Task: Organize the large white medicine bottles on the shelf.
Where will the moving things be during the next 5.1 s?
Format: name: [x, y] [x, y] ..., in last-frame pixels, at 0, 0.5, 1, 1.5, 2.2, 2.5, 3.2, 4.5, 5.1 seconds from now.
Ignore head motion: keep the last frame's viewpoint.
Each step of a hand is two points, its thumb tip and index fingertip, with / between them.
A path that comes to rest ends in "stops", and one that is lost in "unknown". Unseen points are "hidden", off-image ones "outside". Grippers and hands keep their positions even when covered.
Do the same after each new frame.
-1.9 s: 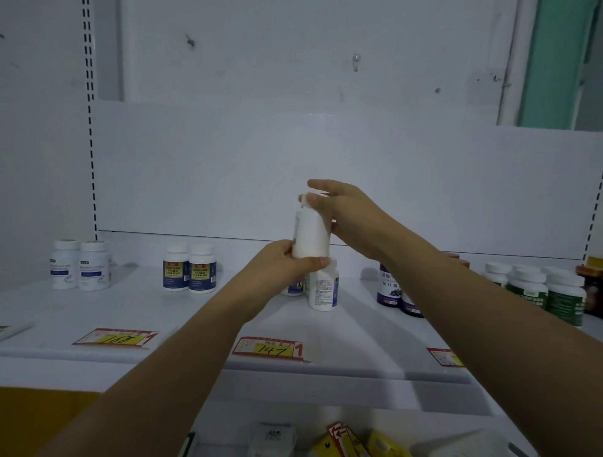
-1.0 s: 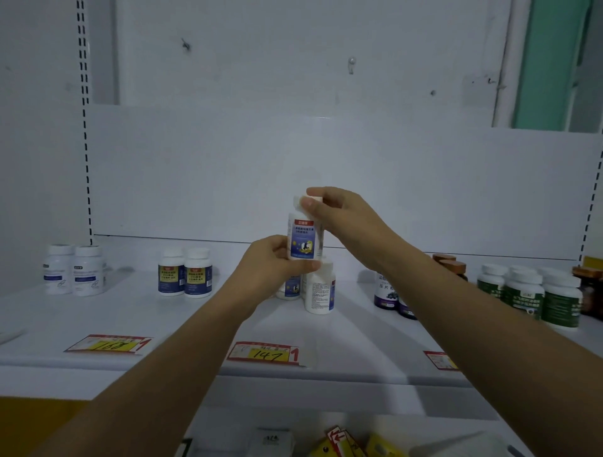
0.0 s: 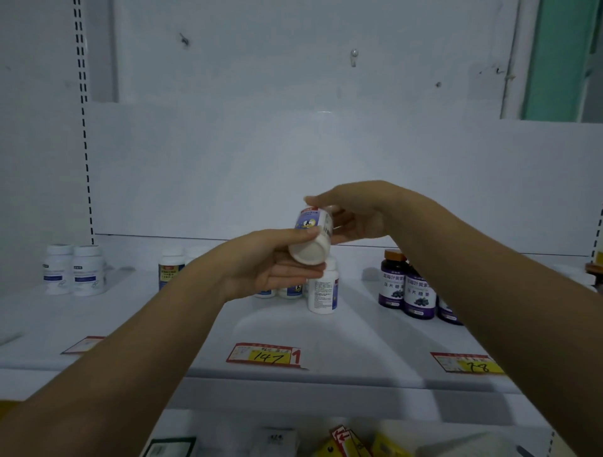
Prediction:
white medicine bottle with blue and red label: [311, 235] [299, 236] [289, 265] [287, 286] [291, 291] stops
white medicine bottle with blue and red label: [323, 288] [323, 288] [323, 288] [323, 288] [319, 278] [302, 257] [299, 237] [299, 227] [302, 231]
left hand: [320, 237]/[322, 251] [309, 261]/[294, 240] [265, 310]/[244, 293] [261, 316]/[244, 298] [252, 302]/[240, 311] [275, 278]/[261, 267] [318, 267]/[300, 251] [316, 254]/[309, 243] [324, 258]/[302, 241]
right hand: [302, 207]/[313, 219] [287, 207]/[303, 205] [283, 243]/[289, 227] [283, 263]/[295, 258] [311, 254]/[323, 243] [297, 234]/[299, 219] [303, 201]/[298, 209] [301, 192]/[299, 194] [295, 195]/[296, 201]

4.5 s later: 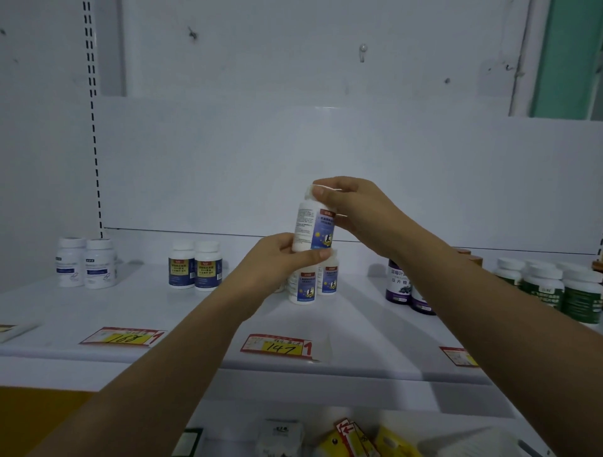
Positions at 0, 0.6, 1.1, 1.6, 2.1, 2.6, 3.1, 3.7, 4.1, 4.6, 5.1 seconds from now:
white medicine bottle with blue and red label: [315, 221] [317, 226] [324, 230] [324, 200] [339, 160] [328, 213] [333, 227] [334, 245] [330, 280] stops
white medicine bottle with blue and red label: [281, 275] [281, 275] [281, 275] [281, 275] [281, 275] [281, 275] [281, 275] [281, 275] [281, 275] [281, 275] [232, 265]
left hand: [328, 249]/[320, 238] [335, 253]/[313, 236] [340, 256]/[315, 238] [334, 233]/[322, 208] [342, 197]/[332, 168] [347, 233]/[321, 239] [347, 255]/[330, 237] [300, 264]/[284, 246] [264, 299]/[251, 284] [263, 305]/[252, 289] [264, 304]/[251, 288]
right hand: [313, 188]/[310, 189] [307, 190]/[307, 196] [311, 200]/[318, 198] [307, 200]/[326, 164] [326, 154]/[348, 123] [315, 191]/[325, 200] [329, 201]/[326, 197] [331, 218]/[331, 204] [328, 257]/[328, 244] [259, 226]/[260, 219] [253, 248]/[256, 230]

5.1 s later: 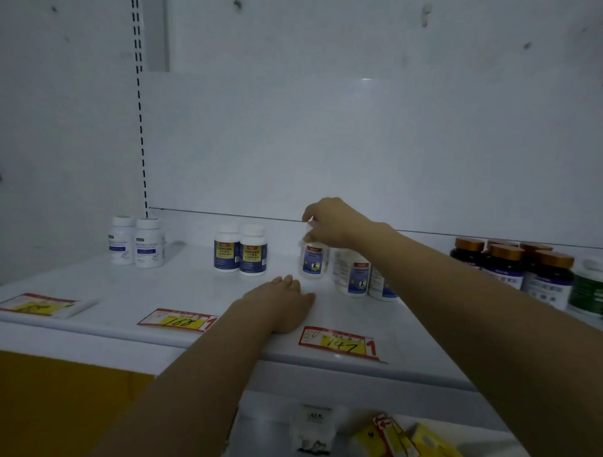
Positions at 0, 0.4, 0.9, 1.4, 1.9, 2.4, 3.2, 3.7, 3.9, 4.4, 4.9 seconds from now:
white medicine bottle with blue and red label: [315, 254] [336, 203] [361, 218] [398, 211] [408, 200] [402, 198] [413, 202] [411, 217] [408, 220] [427, 215] [429, 217]
left hand: [313, 293]/[297, 276] [337, 262]/[309, 239] [369, 244]/[348, 225] [384, 244]/[359, 227] [395, 239]/[367, 220] [389, 236]/[364, 218] [388, 241]/[370, 223] [383, 253]/[358, 230] [377, 249]/[346, 231] [389, 248]/[361, 225] [385, 252]/[370, 232]
right hand: [303, 234]/[304, 215] [320, 181]/[325, 167] [332, 187]/[352, 205] [361, 178]/[362, 179] [372, 167]/[370, 173] [368, 172]/[359, 169] [370, 174]/[360, 164] [361, 186]/[357, 169] [353, 185]/[366, 174] [368, 181]/[363, 174] [368, 185]/[362, 187]

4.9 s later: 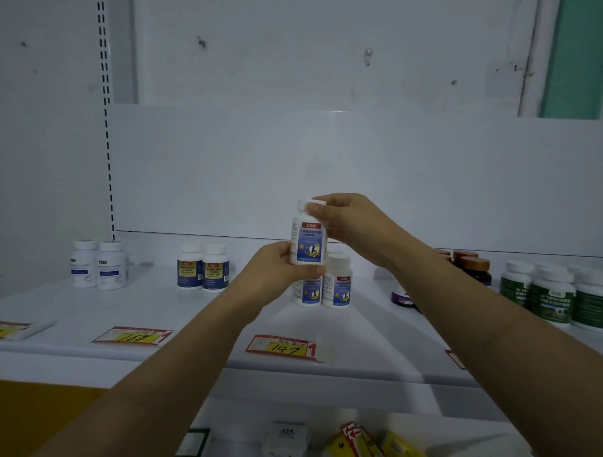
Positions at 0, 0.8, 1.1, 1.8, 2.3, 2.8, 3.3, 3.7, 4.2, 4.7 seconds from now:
white medicine bottle with blue and red label: [309, 233] [338, 184] [320, 182] [262, 225] [254, 266] [266, 269] stops
white medicine bottle with blue and red label: hidden [302, 257] [302, 257] [302, 257] [300, 263] [298, 268] [289, 219] [293, 234] [299, 230] [295, 229]
left hand: [323, 263]/[314, 246] [312, 207]/[297, 163] [313, 214]/[309, 196] [277, 288]/[265, 262] [274, 304]/[257, 287] [273, 304]/[258, 286] [280, 284]/[266, 274] [302, 261]/[292, 246] [313, 248]/[295, 233] [316, 253]/[290, 235]
right hand: [306, 205]/[306, 207] [302, 201]/[323, 158] [300, 149]/[305, 159] [269, 209]/[274, 198] [273, 252]/[281, 246] [292, 250]/[300, 249] [284, 196]/[288, 188] [284, 208]/[276, 197] [289, 204]/[292, 195] [287, 198]/[295, 213]

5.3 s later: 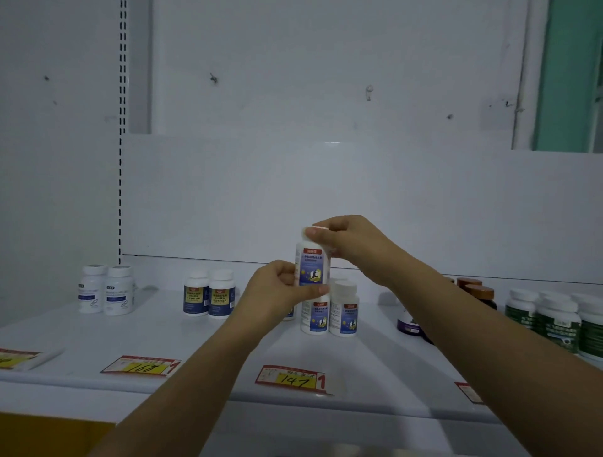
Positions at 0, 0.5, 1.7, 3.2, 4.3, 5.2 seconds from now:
white medicine bottle with blue and red label: [312, 259] [314, 259] [315, 265] [326, 234] [322, 256] [300, 292]
left hand: [327, 281]/[309, 266] [324, 281]/[310, 266] [333, 291]/[313, 272] [311, 257]/[299, 219] [317, 276]/[320, 267] [286, 327]/[265, 310]
right hand: [307, 229]/[309, 238] [310, 230]/[312, 232] [307, 236]/[304, 239] [306, 243]/[320, 208] [315, 224]/[314, 228] [302, 276]/[310, 277]

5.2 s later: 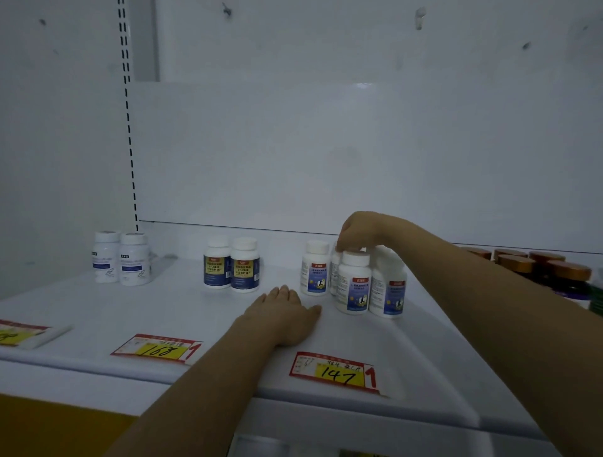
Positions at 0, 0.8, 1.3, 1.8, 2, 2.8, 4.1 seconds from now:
white medicine bottle with blue and red label: hidden [380, 238] [345, 220] [359, 234] [365, 238] [367, 239] [350, 234]
left hand: [318, 303]/[293, 283] [317, 296]/[296, 286] [363, 241]/[348, 218] [389, 256]/[361, 232] [379, 260]/[355, 236] [386, 270]/[367, 240] [369, 267]/[345, 241]
right hand: [335, 246]/[344, 247] [371, 218]/[379, 215] [333, 179]/[334, 180] [350, 199]/[363, 200] [354, 203]/[352, 196] [360, 203]/[345, 194] [344, 204]/[340, 197]

